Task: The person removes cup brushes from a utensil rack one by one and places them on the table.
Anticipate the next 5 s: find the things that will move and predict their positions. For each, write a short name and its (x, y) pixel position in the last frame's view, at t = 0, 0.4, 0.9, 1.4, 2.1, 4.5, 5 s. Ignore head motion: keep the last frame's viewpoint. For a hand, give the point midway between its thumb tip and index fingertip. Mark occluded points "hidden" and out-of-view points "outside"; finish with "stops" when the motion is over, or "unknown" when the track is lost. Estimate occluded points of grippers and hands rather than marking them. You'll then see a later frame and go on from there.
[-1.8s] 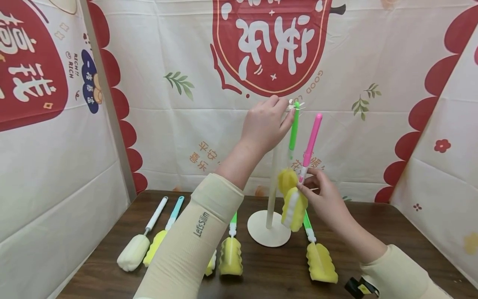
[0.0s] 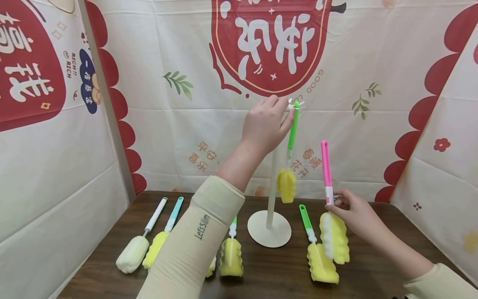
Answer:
pink-handled yellow sponge cup brush: (330, 202) (334, 210) (338, 217) (339, 223) hidden (333, 238) (333, 238)
right hand: (334, 202) (339, 210) (344, 215) (346, 221) unknown

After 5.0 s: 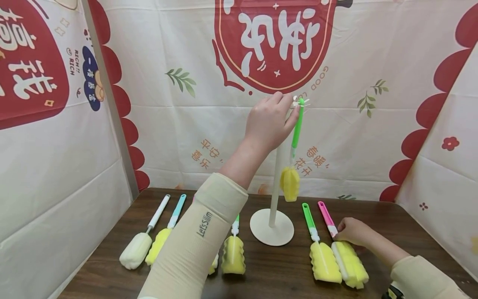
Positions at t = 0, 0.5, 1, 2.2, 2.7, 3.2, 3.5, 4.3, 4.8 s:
green-handled yellow sponge cup brush: (293, 153) (293, 153) (293, 153) (293, 153) (298, 159) (286, 158) (282, 157) stops
left hand: (304, 105) (305, 105) (304, 105) (304, 104) (297, 106) (284, 104) (282, 102) (293, 100) (292, 101)
right hand: (344, 236) (346, 233) (339, 214) (311, 186) (308, 179) (300, 176) (296, 175) (291, 176) (287, 177)

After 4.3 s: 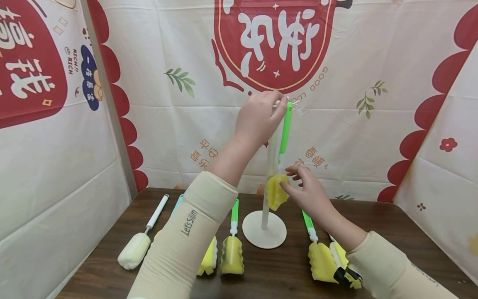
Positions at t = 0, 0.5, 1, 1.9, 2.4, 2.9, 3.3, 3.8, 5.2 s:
green-handled yellow sponge cup brush: (281, 158) (281, 158) (282, 158) (288, 162) (292, 159) (296, 159) (300, 159) (307, 161) (334, 180)
right hand: (290, 176) (286, 177) (282, 179) (293, 183) (297, 180) (301, 180) (304, 180) (310, 183) (339, 200)

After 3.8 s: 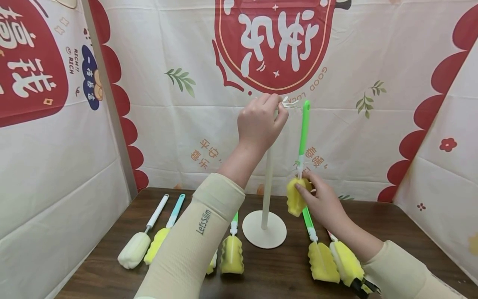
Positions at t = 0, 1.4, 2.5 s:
green-handled yellow sponge cup brush: (302, 159) (328, 179) (353, 190)
right hand: (304, 181) (332, 198) (359, 208)

